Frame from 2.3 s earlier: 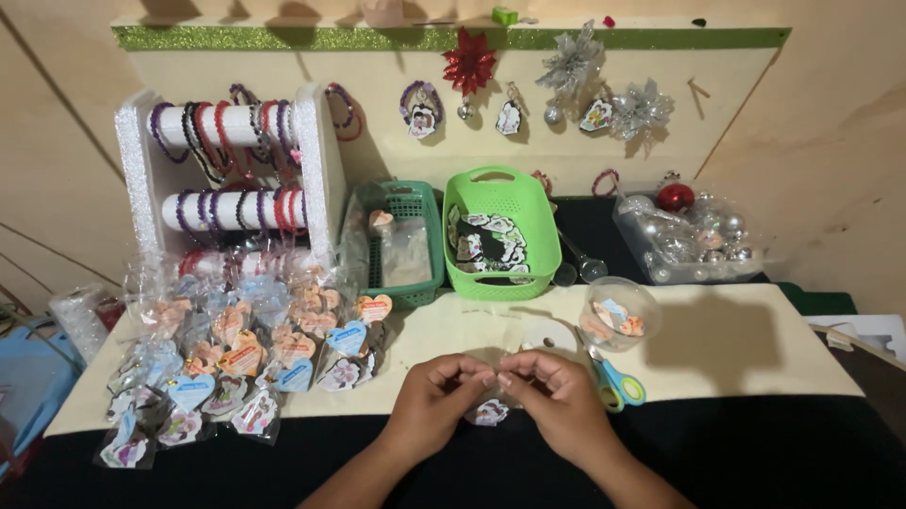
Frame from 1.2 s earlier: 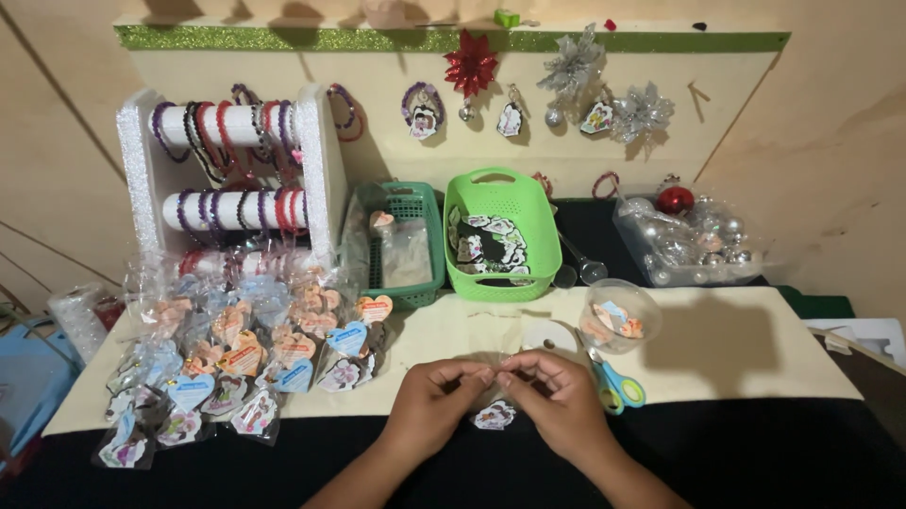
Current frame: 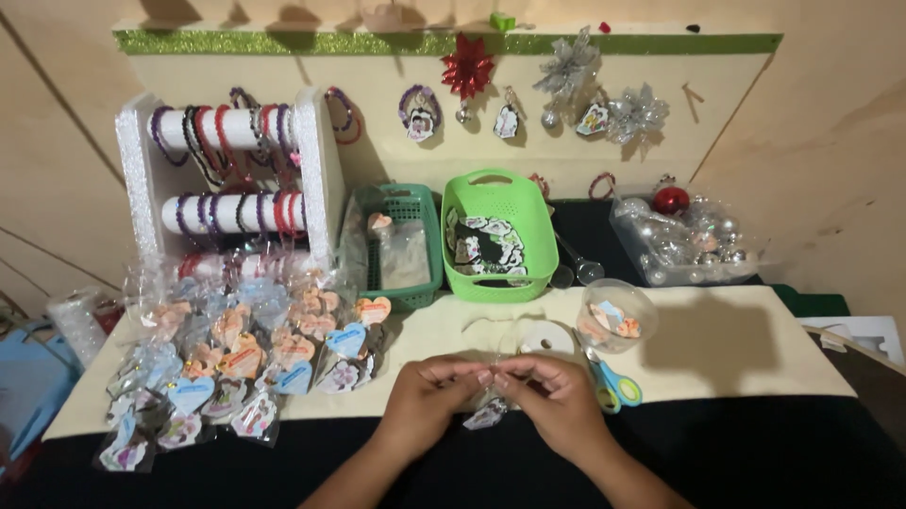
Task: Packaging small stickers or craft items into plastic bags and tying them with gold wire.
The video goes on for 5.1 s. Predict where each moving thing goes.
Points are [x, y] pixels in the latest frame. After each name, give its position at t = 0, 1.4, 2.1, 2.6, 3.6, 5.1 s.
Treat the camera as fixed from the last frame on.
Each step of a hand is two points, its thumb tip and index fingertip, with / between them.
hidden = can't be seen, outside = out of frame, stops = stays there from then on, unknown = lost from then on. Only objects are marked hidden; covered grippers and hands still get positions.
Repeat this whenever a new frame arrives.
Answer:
clear plastic bag with sticker charm: [486, 404] [475, 417] [490, 448] [492, 445] [487, 420] [479, 399]
left hand: [480, 380]/[489, 373] [486, 381]/[494, 391] [510, 427]/[509, 427] [510, 419]/[512, 422] [494, 395]/[498, 396] [481, 378]/[482, 371]
right hand: [501, 382]/[495, 370] [536, 365]/[547, 330] [534, 364]/[534, 373] [534, 355]/[536, 348] [563, 394]/[560, 387] [562, 359]/[556, 336]

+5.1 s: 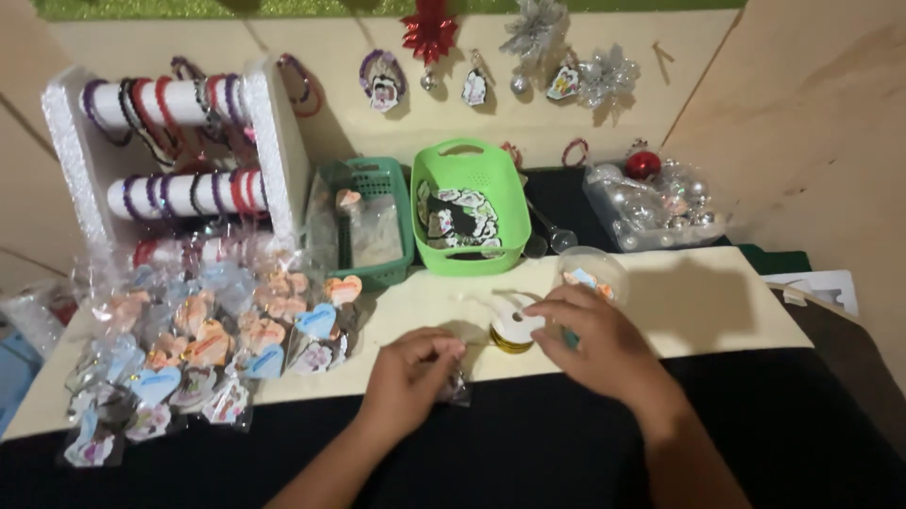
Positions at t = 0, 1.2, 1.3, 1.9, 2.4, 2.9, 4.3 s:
clear plastic bag with sticker charm: [454, 382] [436, 372] stops
blue-handled scissors: [571, 336] [579, 352] [577, 353] [586, 389] [500, 402] [500, 394] [511, 392]
left hand: [456, 361]/[457, 354] [431, 341]/[440, 340] stops
right hand: [536, 337]/[530, 315] [588, 374]/[607, 361] [585, 379]/[609, 366] [599, 411]/[599, 400] [509, 409]/[503, 461] [504, 398]/[507, 442] [506, 405]/[513, 442]

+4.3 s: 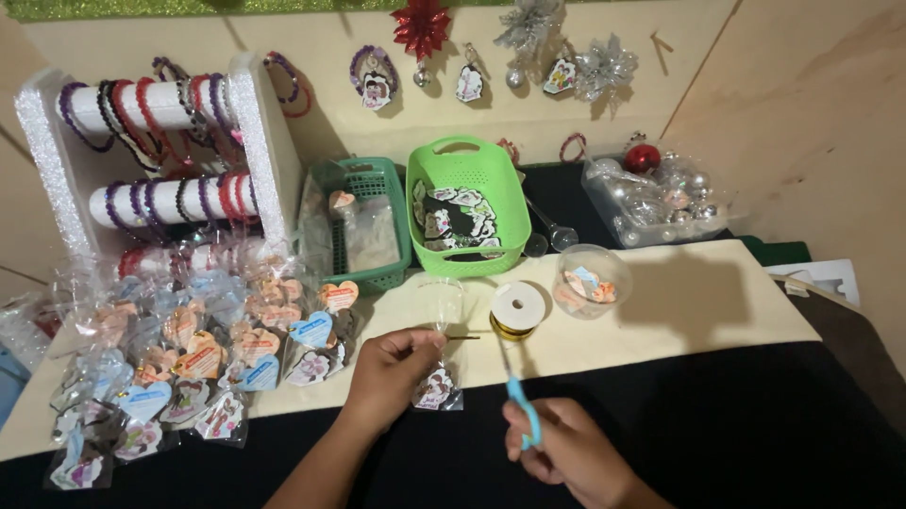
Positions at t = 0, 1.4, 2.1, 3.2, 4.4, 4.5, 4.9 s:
clear plastic bag with sticker charm: [439, 373] [473, 375] [459, 392] [458, 404] [469, 402] [470, 404] [472, 408]
blue-handled scissors: [518, 397] [582, 353] stops
short piece of gold wire: [459, 338] hidden [472, 358] [469, 367] stops
left hand: [436, 347]/[444, 342] [454, 385]/[456, 375] [455, 367]/[461, 357] [459, 374]/[460, 365] [462, 372]/[472, 371] [466, 376]/[474, 375] [469, 377]/[478, 365]
right hand: [512, 410]/[521, 448] [500, 356]/[492, 379] [492, 362]/[488, 351] [484, 375]/[477, 371] [487, 364]/[485, 363] stops

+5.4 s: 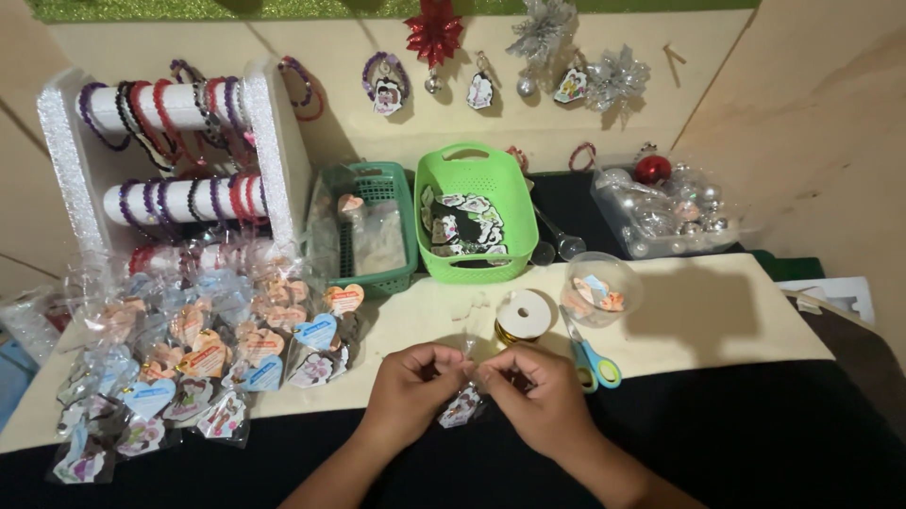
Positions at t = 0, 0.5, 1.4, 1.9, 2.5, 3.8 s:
orange heart-shaped tag: hidden hidden hidden hidden [591, 285] [486, 344]
left hand: [462, 372]/[466, 364] [463, 365]/[468, 363] [465, 368]/[471, 371] [459, 363]/[467, 369] [457, 360]/[463, 367] [451, 354]/[463, 362]
right hand: [484, 374]/[486, 377] [490, 369]/[494, 366] [582, 297]/[594, 286] [589, 290]/[602, 275] [602, 281]/[611, 265] [493, 355]/[489, 317]

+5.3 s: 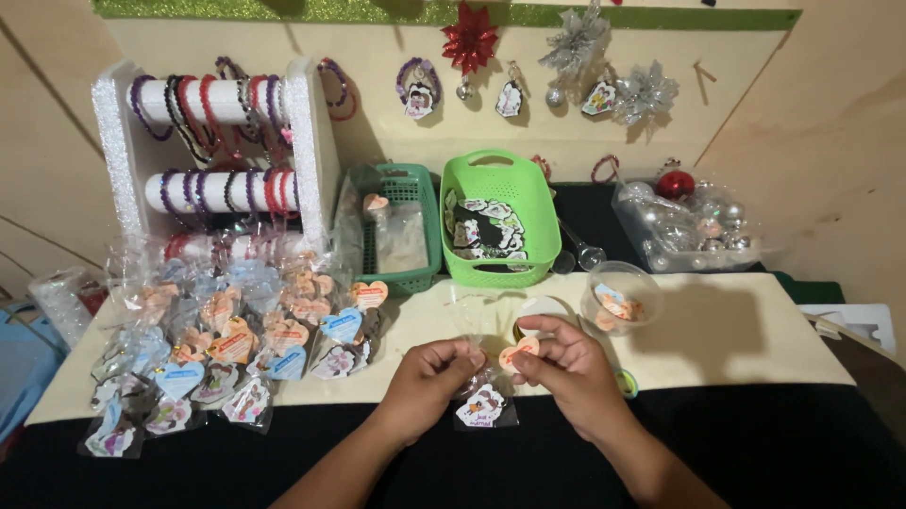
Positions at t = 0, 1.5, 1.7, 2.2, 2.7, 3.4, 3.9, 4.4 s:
clear plastic bag with sticker charm: [484, 396] [488, 406] [489, 410] [498, 404] [507, 408] [498, 418] [490, 402] [478, 400]
orange heart-shaped tag: [518, 353] [511, 363] [511, 361] [520, 356] [520, 360] [509, 388] [510, 366] [500, 381]
left hand: [477, 357]/[489, 362] [484, 375]/[493, 372] [486, 378]/[490, 372] [488, 381]/[497, 362] [481, 374]/[497, 366] [489, 404]/[487, 386] [478, 362]/[490, 361] [478, 367]/[488, 362]
right hand: [521, 359]/[520, 327] [506, 373]/[506, 349] [506, 374]/[507, 347] [511, 363]/[519, 347] [511, 368]/[516, 350] [505, 407]/[507, 382] [510, 360]/[511, 352] [508, 363]/[507, 349]

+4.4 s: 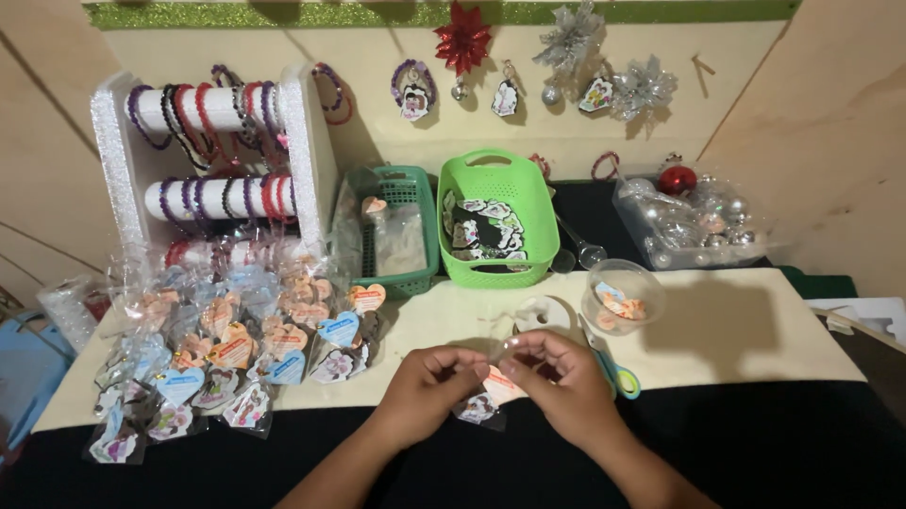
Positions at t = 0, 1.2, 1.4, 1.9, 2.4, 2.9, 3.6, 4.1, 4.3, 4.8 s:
clear plastic bag with sticker charm: [480, 404] [508, 396] [500, 397] [423, 394] [314, 383] [315, 377] [310, 391] stops
orange heart-shaped tag: [501, 385] [519, 400] [515, 395] [444, 390] [327, 366] [320, 359] [318, 366] stops
left hand: [479, 370]/[490, 365] [508, 396]/[496, 392] [499, 388]/[495, 381] [420, 379]/[419, 367] [310, 358]/[304, 357] [302, 349]/[300, 347] [298, 346]/[284, 329] [466, 322]/[464, 310] [499, 236]/[498, 231] [481, 249]/[477, 238]
right hand: [509, 367]/[509, 352] [517, 361]/[520, 365] [522, 363]/[521, 353] [573, 335]/[564, 325] [549, 329]/[543, 322] [546, 335]/[540, 325] [539, 340]/[535, 329] [580, 316]/[581, 309] [606, 307]/[609, 301] [645, 292]/[649, 288]

